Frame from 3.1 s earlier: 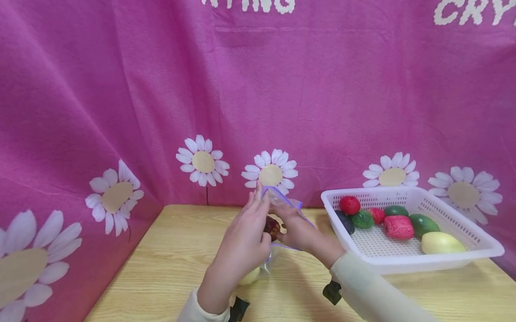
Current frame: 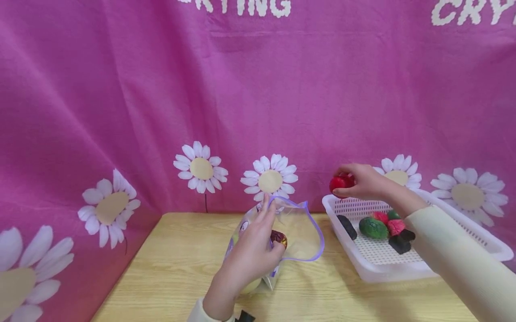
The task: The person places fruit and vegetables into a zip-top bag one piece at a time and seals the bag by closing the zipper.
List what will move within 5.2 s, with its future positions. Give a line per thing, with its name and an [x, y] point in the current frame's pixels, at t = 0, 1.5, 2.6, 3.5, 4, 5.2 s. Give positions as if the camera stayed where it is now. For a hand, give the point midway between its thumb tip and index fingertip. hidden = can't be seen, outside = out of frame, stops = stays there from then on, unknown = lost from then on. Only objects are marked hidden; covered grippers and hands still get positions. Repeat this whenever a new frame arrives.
clear zip-top bag with purple zipper: [284, 240] [277, 244] [277, 243] [274, 241] [271, 231] [270, 229]
dark purple toy eggplant: [277, 240] hidden [276, 247] [290, 250] [267, 236] [275, 239]
round red toy fruit: [340, 184] [279, 242] hidden hidden hidden hidden
left hand: [280, 218] [281, 219] [262, 205] [254, 199] stops
right hand: [334, 187] [280, 242] [306, 248] [298, 206] [309, 210] [336, 216]

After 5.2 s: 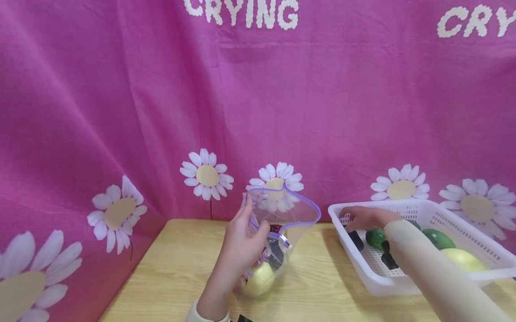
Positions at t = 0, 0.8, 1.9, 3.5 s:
clear zip-top bag with purple zipper: [276, 237] [289, 242] [288, 246] [292, 245]
black toy avocado: [355, 239] [356, 237] [304, 225] [302, 256]
left hand: [261, 204] [280, 213] stops
right hand: [342, 224] [347, 236] [300, 222] [364, 198]

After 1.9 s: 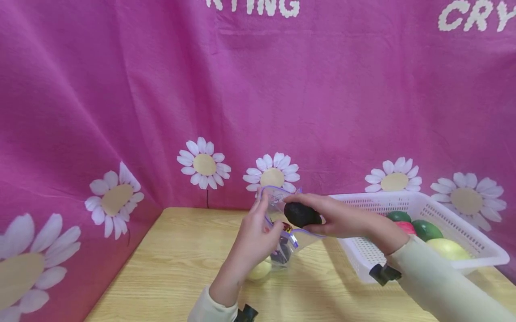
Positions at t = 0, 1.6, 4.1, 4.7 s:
black toy avocado: [302, 215] [300, 245] stops
pinkish-red toy pepper: [406, 229] [406, 229] hidden [331, 193]
right hand: [297, 212] [359, 189] unknown

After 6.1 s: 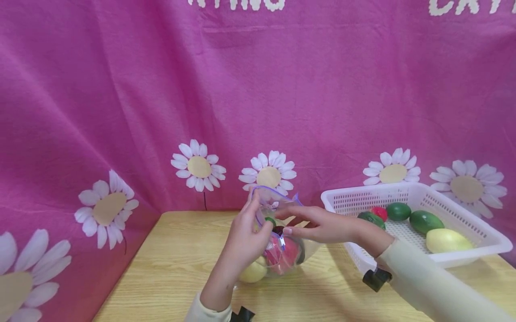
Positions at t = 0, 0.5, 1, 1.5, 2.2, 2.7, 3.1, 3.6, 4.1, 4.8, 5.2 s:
dark purple toy eggplant: [278, 231] [278, 231] [278, 231] [287, 224] [283, 219] hidden hidden hidden hidden hidden hidden
black toy avocado: [298, 250] [298, 250] [298, 250] [278, 227] [294, 247] [294, 242] stops
pinkish-red toy pepper: [281, 253] [281, 253] [281, 253] [271, 256] [279, 252] stops
bumpy green toy avocado: [371, 220] [371, 220] [371, 220] [371, 220] [371, 220] [371, 220] [371, 220] [371, 220] [369, 224] [363, 202] [347, 175]
left hand: [268, 203] [266, 203] [266, 202] [262, 199] [255, 197] [256, 198] stops
right hand: [283, 223] [313, 214] [309, 217] [291, 197] [306, 196] [313, 198] [336, 176] [353, 200] [358, 223] [353, 202] [337, 177]

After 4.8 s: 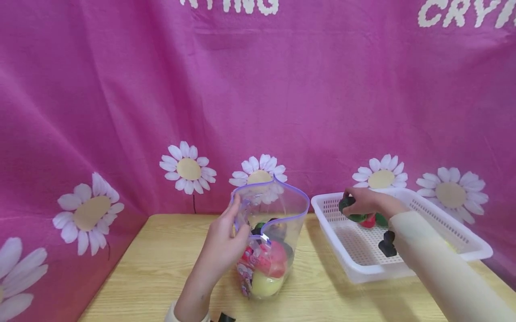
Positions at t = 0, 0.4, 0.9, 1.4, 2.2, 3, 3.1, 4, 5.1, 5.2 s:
bumpy green toy avocado: [352, 208] [337, 181] [279, 189] [266, 206] [258, 222] stops
small red fruit with yellow tip: [368, 221] [368, 221] [368, 221] [368, 221] [368, 221] [368, 221] [368, 221] hidden [364, 206] [363, 199]
right hand: [342, 207] [327, 182] [274, 189] [263, 204] [268, 215] [342, 178] [351, 180] unknown

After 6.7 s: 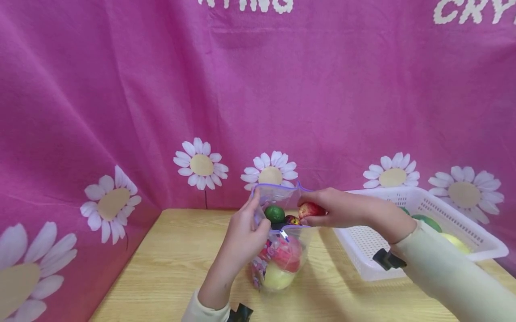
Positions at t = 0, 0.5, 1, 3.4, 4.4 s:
small red fruit with yellow tip: [311, 211] [300, 218] [306, 223] stops
pale yellow toy pear: [456, 243] [456, 243] [456, 243] hidden [328, 187]

